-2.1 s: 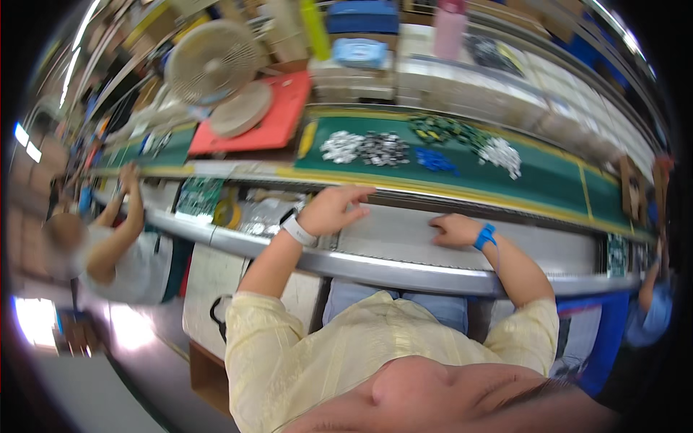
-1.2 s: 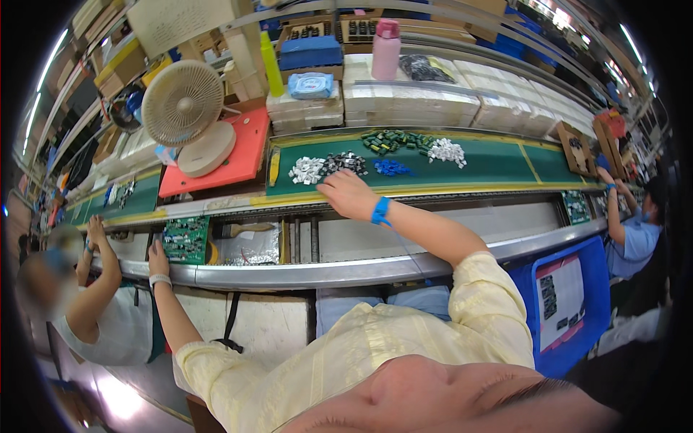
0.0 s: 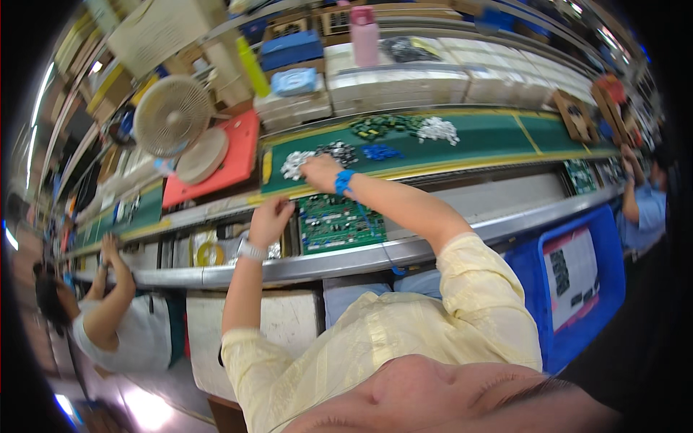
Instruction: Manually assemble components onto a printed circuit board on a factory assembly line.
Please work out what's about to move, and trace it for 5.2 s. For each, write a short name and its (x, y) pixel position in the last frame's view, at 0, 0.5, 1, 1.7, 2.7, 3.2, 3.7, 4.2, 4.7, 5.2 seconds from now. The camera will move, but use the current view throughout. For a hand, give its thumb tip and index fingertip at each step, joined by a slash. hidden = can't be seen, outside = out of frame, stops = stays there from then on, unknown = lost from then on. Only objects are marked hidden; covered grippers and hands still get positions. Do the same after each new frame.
left hand: (291, 208)/(285, 200) (296, 178)/(289, 178) (296, 183)/(292, 176) (297, 185)/(294, 182) (303, 223)/(301, 220) (323, 226)/(321, 224) (327, 225)/(325, 224) (362, 214)/(358, 214) (364, 160)/(362, 156) (353, 152)/(354, 145)
right hand: (308, 179)/(307, 177) (309, 181)/(307, 178) (321, 181)/(319, 179) (335, 193)/(335, 191) (358, 196)/(359, 195) (363, 202)/(364, 200) (364, 200)/(365, 198) (394, 158)/(399, 157) (394, 165)/(397, 162) (357, 199)/(354, 195)

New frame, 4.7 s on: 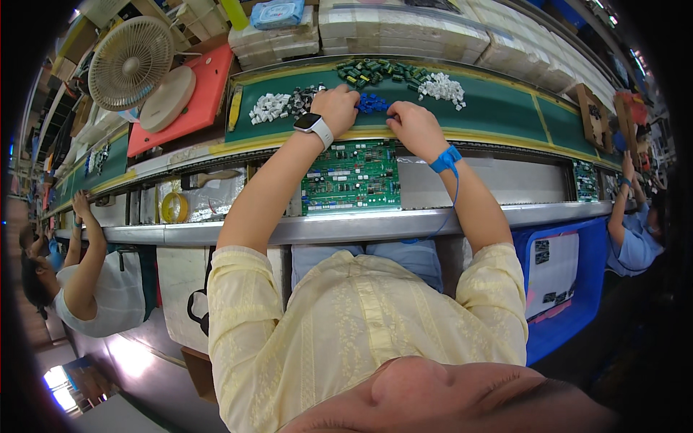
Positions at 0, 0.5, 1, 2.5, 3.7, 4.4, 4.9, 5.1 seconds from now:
left hand: (355, 109)/(353, 104) (343, 99)/(345, 91) (308, 132)/(308, 128) (314, 132)/(321, 119) (313, 136)/(314, 125) (374, 154)/(379, 141) (299, 143)/(296, 138) (300, 150)/(299, 147)
right hand: (389, 121)/(393, 117) (339, 155)/(336, 150) (332, 152)/(327, 148) (339, 181)/(333, 179) (380, 127)/(376, 121) (379, 147)/(367, 128) (452, 109)/(453, 106) (455, 111)/(454, 108)

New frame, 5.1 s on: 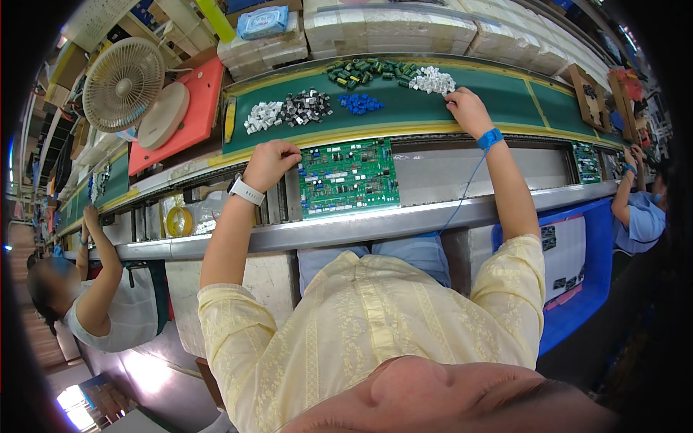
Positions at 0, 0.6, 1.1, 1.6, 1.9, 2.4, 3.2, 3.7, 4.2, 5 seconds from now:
small white connector: hidden hidden hidden hidden (455, 89) (452, 93) (353, 180) (335, 175) (373, 191) hidden
left hand: (297, 156)/(296, 153) (297, 157)/(296, 155) (303, 159)/(302, 155) (302, 162)/(300, 158) (314, 161)/(311, 154) (327, 162)/(324, 151) (344, 183)/(348, 178) (329, 179)/(332, 171) (297, 188)/(295, 186) (309, 194)/(305, 186)
right hand: (449, 103)/(448, 100) (391, 155)/(392, 152) (389, 163)/(394, 162) (409, 128)/(411, 125) (447, 91)/(456, 90) (451, 97)/(454, 97) (355, 175)/(353, 172) (338, 166)/(339, 168) (374, 194)/(369, 190) (392, 196)/(396, 195)

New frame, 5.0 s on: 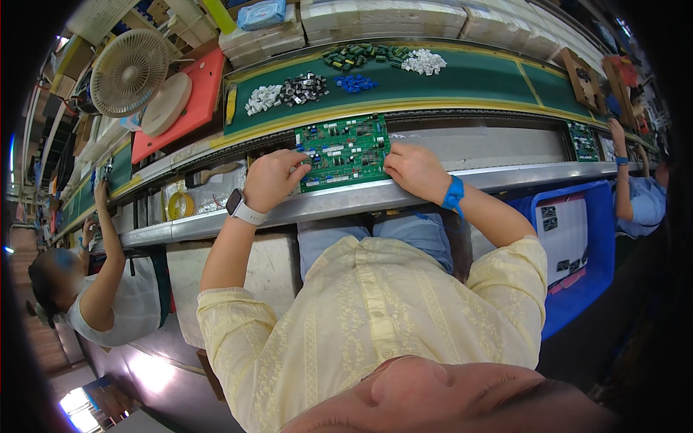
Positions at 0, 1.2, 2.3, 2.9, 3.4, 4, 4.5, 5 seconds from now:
green and yellow capacitor: hidden hidden (329, 76) (308, 100) (317, 105) (319, 108) (321, 114) (317, 117)
left hand: (307, 168)/(303, 161) (355, 83)/(356, 68) (328, 85)/(321, 79) (309, 104)/(305, 97) (316, 108)/(314, 100) (319, 111)/(318, 102) (330, 119)/(330, 99) (331, 120)/(332, 96)
right hand: (388, 170)/(393, 169) (339, 97)/(334, 91) (346, 96)/(350, 89) (332, 124)/(331, 118) (365, 127)/(366, 123) (364, 128)/(365, 124) (360, 129)/(357, 120) (366, 145)/(361, 139)

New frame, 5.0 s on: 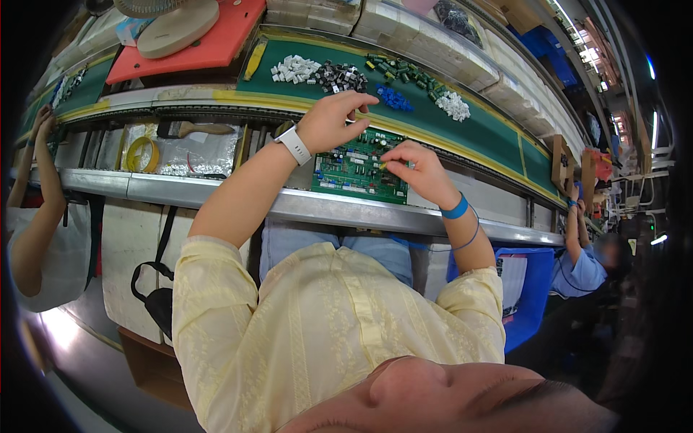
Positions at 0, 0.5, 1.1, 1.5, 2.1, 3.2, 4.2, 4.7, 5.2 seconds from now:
left hand: (366, 125)/(378, 103) (366, 121)/(373, 108) (331, 79)/(332, 74) (338, 92)/(342, 84) (318, 86)/(324, 81) (352, 131)/(353, 125) (354, 141)/(354, 135) stops
right hand: (390, 164)/(386, 156) (384, 175)/(388, 172) (381, 177)/(385, 172) (359, 105)/(365, 103) (356, 117)/(355, 115) (366, 137)/(363, 131) (361, 141)/(359, 130) (375, 126)/(376, 112) (355, 97)/(361, 93)

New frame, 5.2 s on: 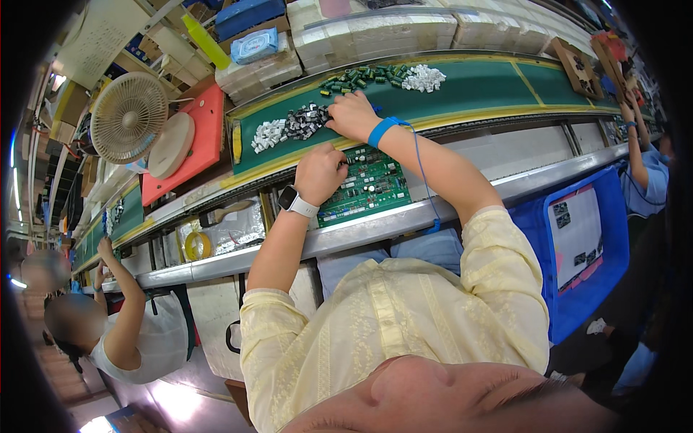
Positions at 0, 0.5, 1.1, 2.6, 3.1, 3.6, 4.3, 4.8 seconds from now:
left hand: (343, 167)/(342, 163) (300, 138)/(300, 134) (307, 143)/(306, 138) (343, 196)/(343, 191) (344, 195)/(349, 188) (343, 182)/(339, 171) (292, 127)/(287, 129) (290, 129)/(287, 130)
right hand: (331, 125)/(335, 118) (335, 121)/(337, 118) (357, 174)/(355, 173) (362, 174)/(359, 166) (358, 191)/(362, 183) (359, 192)/(364, 183) (343, 261)/(321, 242) (387, 231)/(389, 209)

